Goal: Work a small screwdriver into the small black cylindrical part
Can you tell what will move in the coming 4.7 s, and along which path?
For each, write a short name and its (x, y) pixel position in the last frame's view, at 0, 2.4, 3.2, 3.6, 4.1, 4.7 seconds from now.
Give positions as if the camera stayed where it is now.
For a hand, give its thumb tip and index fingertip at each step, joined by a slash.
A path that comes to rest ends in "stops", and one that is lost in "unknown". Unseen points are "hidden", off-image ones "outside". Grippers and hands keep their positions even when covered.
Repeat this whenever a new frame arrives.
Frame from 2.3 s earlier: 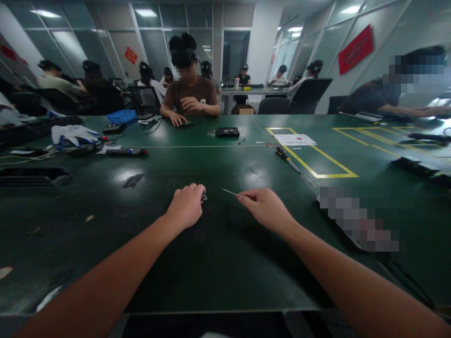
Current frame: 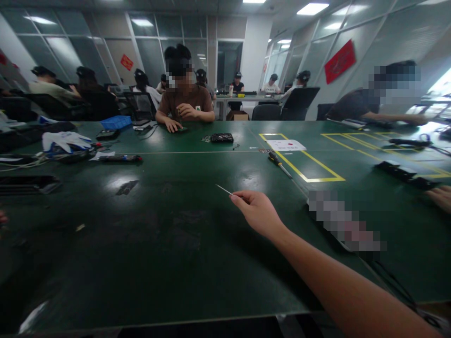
small black cylindrical part with silver rim: hidden (70, 182) (204, 204) (205, 203) (204, 200) (201, 198)
small screwdriver with amber handle: (233, 194) (237, 191) (263, 188) (320, 170) (318, 159) (235, 198)
right hand: (233, 196)/(228, 200) (235, 194)/(233, 192) (257, 181)/(252, 174) (287, 173)/(317, 163) (297, 164)/(306, 152) (231, 203)/(228, 197)

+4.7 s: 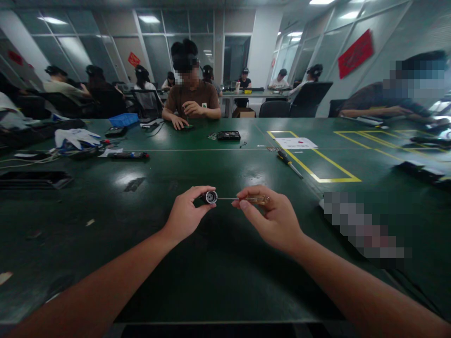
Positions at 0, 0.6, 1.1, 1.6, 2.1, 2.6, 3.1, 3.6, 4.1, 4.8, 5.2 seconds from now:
small screwdriver with amber handle: (245, 199) (231, 216) (240, 199) (240, 202) (234, 214) (235, 213) (237, 202) (233, 196) (238, 196) (238, 197) (242, 198)
right hand: (241, 204)/(238, 198) (227, 218)/(219, 217) (236, 202)/(232, 199) (232, 205)/(227, 203) (228, 218)/(219, 212) (228, 216)/(220, 212) (230, 205)/(226, 201) (238, 192)/(234, 191) (235, 198)/(232, 196) (235, 195)/(232, 194) (237, 200)/(233, 198)

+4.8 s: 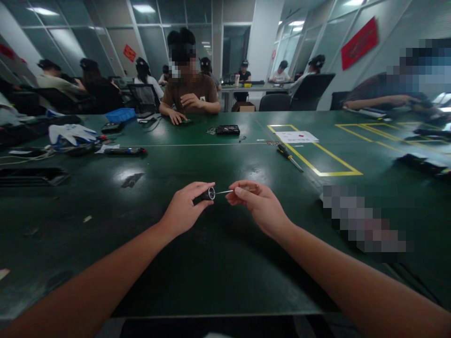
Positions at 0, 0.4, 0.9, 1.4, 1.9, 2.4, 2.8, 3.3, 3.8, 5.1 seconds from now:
right hand: (234, 189)/(231, 188) (236, 193)/(232, 191) (232, 197)/(228, 195) (235, 188)/(232, 188) (242, 182)/(238, 184) (229, 198)/(225, 195) (234, 190)/(230, 188) (239, 187)/(236, 186) (230, 195)/(226, 194) (230, 200)/(223, 199)

